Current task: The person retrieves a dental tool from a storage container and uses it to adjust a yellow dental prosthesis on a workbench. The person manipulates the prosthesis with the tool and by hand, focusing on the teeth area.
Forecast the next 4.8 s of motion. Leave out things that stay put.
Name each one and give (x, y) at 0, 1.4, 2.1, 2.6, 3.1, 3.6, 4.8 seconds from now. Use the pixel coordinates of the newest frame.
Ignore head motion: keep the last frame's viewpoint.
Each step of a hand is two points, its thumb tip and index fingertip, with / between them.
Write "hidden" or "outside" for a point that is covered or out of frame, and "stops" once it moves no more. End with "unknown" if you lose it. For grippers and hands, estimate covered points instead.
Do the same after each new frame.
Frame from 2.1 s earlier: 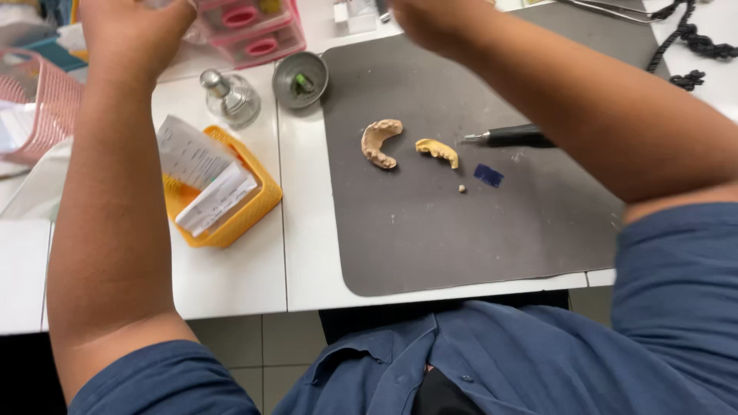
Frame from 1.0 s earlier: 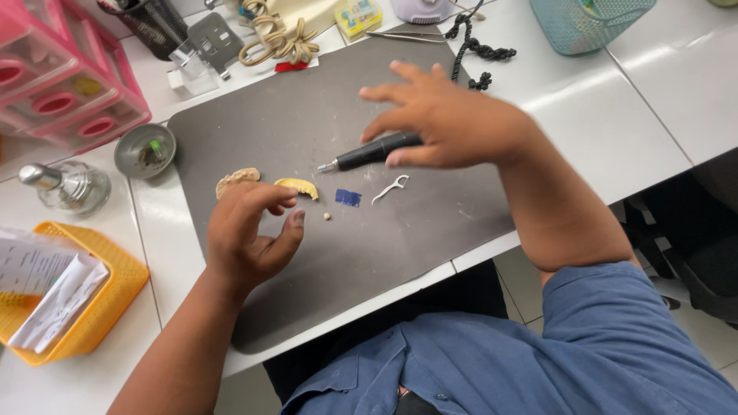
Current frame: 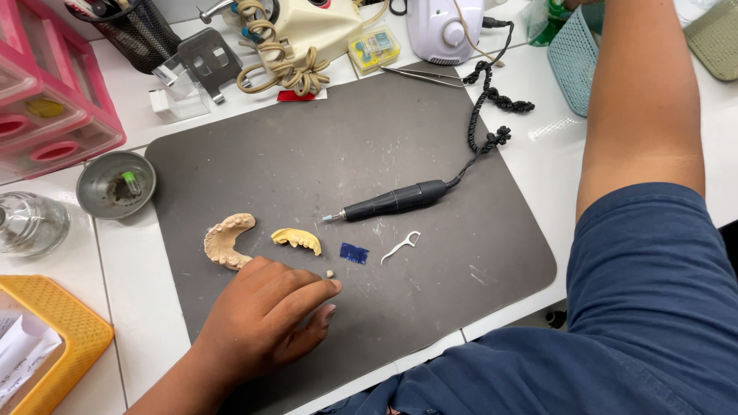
left hand: (327, 309)/(335, 288) (329, 286)/(326, 265) (337, 310)/(327, 260) (349, 299)/(339, 279) (350, 304)/(342, 283) (333, 305)/(339, 274) (352, 301)/(346, 258)
right hand: (575, 26)/(582, 13) (571, 50)/(589, 42) (451, 232)/(343, 169) (439, 233)/(354, 188) (436, 223)/(359, 191) (438, 214)/(370, 186) (447, 255)/(381, 189)

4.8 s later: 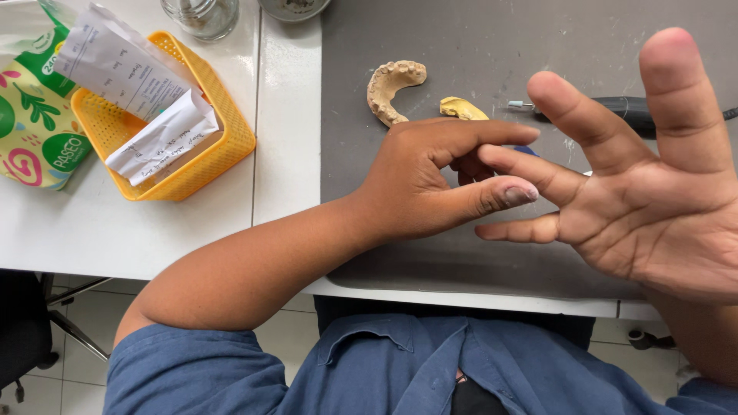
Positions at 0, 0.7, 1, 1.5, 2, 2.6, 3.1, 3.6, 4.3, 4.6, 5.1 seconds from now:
yellow dental model: (464, 108) (464, 108) (464, 108) (464, 108) (464, 108) (464, 108) (464, 108) (464, 108) (473, 131) (475, 126) (485, 139)
small tooth crown: (498, 175) (498, 175) (498, 175) hidden hidden hidden hidden hidden hidden hidden (575, 113)
left hand: (520, 196)/(527, 140) (503, 260)/(525, 107) (457, 287)/(502, 79) (510, 192)/(506, 141) (514, 161)/(506, 157) (421, 266)/(486, 154) (470, 240)/(481, 193) (489, 181)/(464, 161) (435, 133)/(465, 106) (444, 129)/(457, 115) (474, 153)/(466, 127)
right hand: outside/(662, 49) outside/(647, 45) outside/(668, 20) outside/(626, 28) outside/(623, 35) (688, 142)/outside (630, 102)/(640, 85) (604, 138)/(594, 115) (485, 195)/(487, 178) (502, 176)/(508, 160) (582, 116)/(573, 108)

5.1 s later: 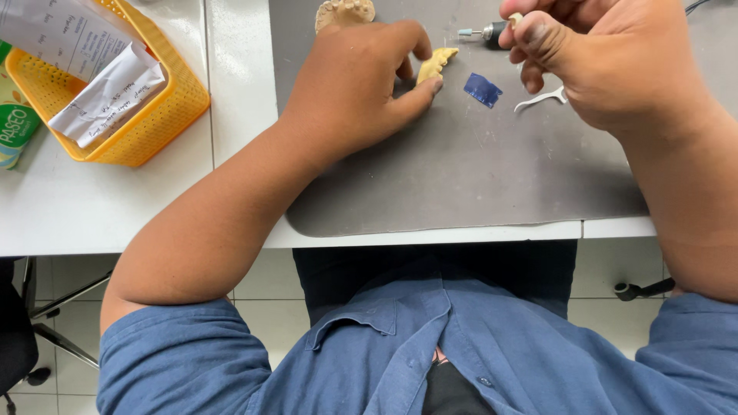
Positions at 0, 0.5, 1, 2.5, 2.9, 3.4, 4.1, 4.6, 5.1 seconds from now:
yellow dental model: (435, 65) (437, 82) (452, 47) (445, 81) (437, 52) (456, 64) (470, 72) (476, 82) (477, 82)
small tooth crown: (515, 20) (527, 40) (485, 54) (443, 68) (431, 42) (444, 55) (452, 64) (458, 75) (462, 79)
white floss pick: (542, 99) (542, 99) (542, 99) (542, 99) (527, 96) (515, 100) (624, 14) (596, 13) (524, 12)
left hand: (428, 84)/(417, 58) (427, 97)/(470, 48) (465, 91)/outside (463, 118)/(438, 63) (456, 75)/(428, 39) (446, 80)/(440, 52) (450, 88)/(466, 60) (451, 95)/(469, 63) (453, 98)/(478, 55)
right hand: (522, 22)/(515, 18) (542, 38)/(532, 45) (490, 55)/(490, 42) (546, 85)/(537, 54) (544, 108)/(548, 96) (541, 109)/(550, 94) (611, 15)/outside (573, 44)/(576, 25) (517, 58)/(536, 56)

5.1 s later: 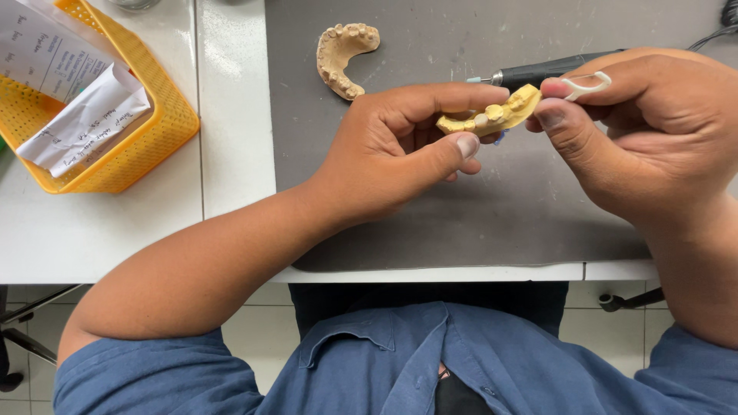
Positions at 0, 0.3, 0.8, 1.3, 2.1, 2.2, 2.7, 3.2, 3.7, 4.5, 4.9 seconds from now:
yellow dental model: (491, 116) (500, 124) (493, 135) (474, 112) (473, 120) (475, 120) (474, 123) (467, 124) (456, 117) (496, 127) (493, 144)
small tooth crown: (481, 120) (483, 138) (487, 151) (470, 130) (472, 137) (472, 137) (471, 139) (463, 138) (454, 130) (490, 147) (496, 159)
white floss pick: (580, 88) (580, 108) (570, 124) (505, 141) (489, 142) (490, 142) (487, 144) (485, 146) (495, 162) (545, 161) (530, 150)
left hand: (469, 139)/(499, 96) (467, 151)/(497, 117) (470, 177)/(500, 101) (466, 151)/(476, 100) (468, 158)/(475, 100) (469, 158)/(474, 103) (469, 159)/(473, 108) (462, 155)/(467, 109) (453, 147)/(467, 103) (487, 184)/(497, 100) (490, 223)/(501, 99)
right hand: (540, 102)/(560, 100) (550, 120)/(571, 98) (537, 130)/(554, 107) (521, 155)/(528, 137) (504, 153)/(516, 144) (503, 153)/(516, 145) (501, 154)/(515, 146) (499, 160)/(513, 153) (509, 180)/(515, 165) (532, 165)/(560, 135) (538, 158)/(557, 130)

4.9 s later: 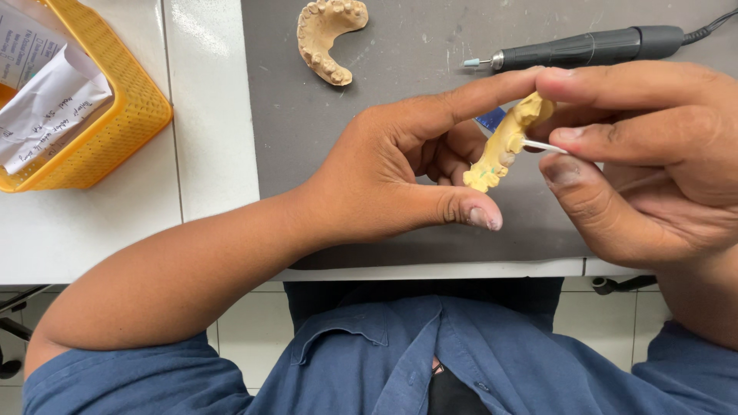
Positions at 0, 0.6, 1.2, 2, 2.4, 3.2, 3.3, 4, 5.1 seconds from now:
yellow dental model: (505, 141) (497, 143) (490, 141) (489, 147) (488, 146) (474, 165) (471, 157) (473, 163) (465, 159)
small tooth crown: (507, 158) (501, 159) (495, 158) (495, 164) (494, 165) (483, 174) (480, 168) (482, 174) (473, 168)
white floss pick: (545, 146) (521, 173) (510, 172) (505, 176) (502, 176) (509, 187) (528, 192) (494, 184) (522, 222)
left hand: (497, 231)/(517, 87) (497, 228)/(512, 94) (496, 226)/(504, 97) (496, 229)/(504, 104) (497, 228)/(507, 100) (490, 231)/(515, 117) (490, 227)/(515, 109) (493, 231)/(517, 109) (486, 223)/(502, 103)
right hand: (555, 157)/(580, 127) (536, 182)/(555, 167) (530, 186)/(539, 170) (518, 188)/(532, 180) (516, 190)/(529, 180) (533, 198)/(547, 184) (543, 200)/(558, 181) (516, 192)/(525, 185) (547, 211)/(548, 202)

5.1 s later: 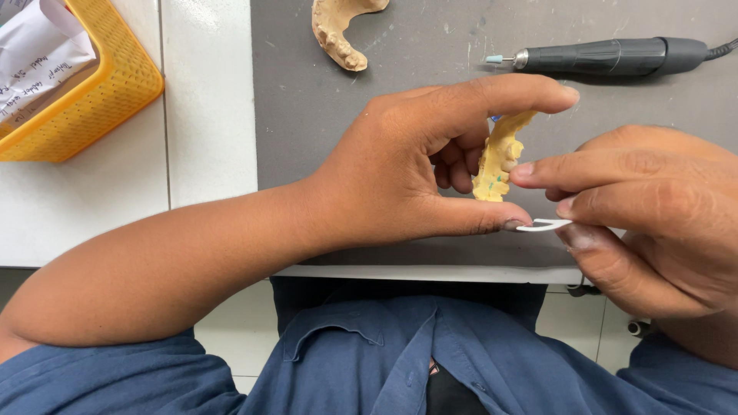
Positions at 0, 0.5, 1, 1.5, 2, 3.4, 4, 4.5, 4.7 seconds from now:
yellow dental model: (500, 154) (516, 130) (514, 140) (514, 147) (537, 134) (485, 168) (514, 157) (500, 174) (501, 178)
small tooth crown: (509, 165) (519, 148) (519, 159) (523, 163) (554, 141) (497, 183) (530, 169) (515, 187) (514, 191)
white floss pick: (547, 225) (555, 212) (555, 181) (575, 167) (643, 194) (556, 192) (580, 206) (556, 201) (539, 199)
left hand: (514, 224)/(552, 97) (493, 161)/(550, 78) (504, 164)/(540, 92) (518, 164)/(554, 85) (519, 163)/(540, 60) (480, 190)/(493, 168) (518, 179)/(538, 154) (502, 188)/(516, 175) (498, 192)/(512, 180)
right hand: (574, 216)/(580, 206) (575, 200)/(585, 195) (573, 187)/(588, 169) (602, 177)/(612, 150) (658, 189)/(641, 174) (576, 191)/(584, 168) (589, 197)/(603, 173) (565, 194)/(586, 167) (553, 190)/(570, 167)

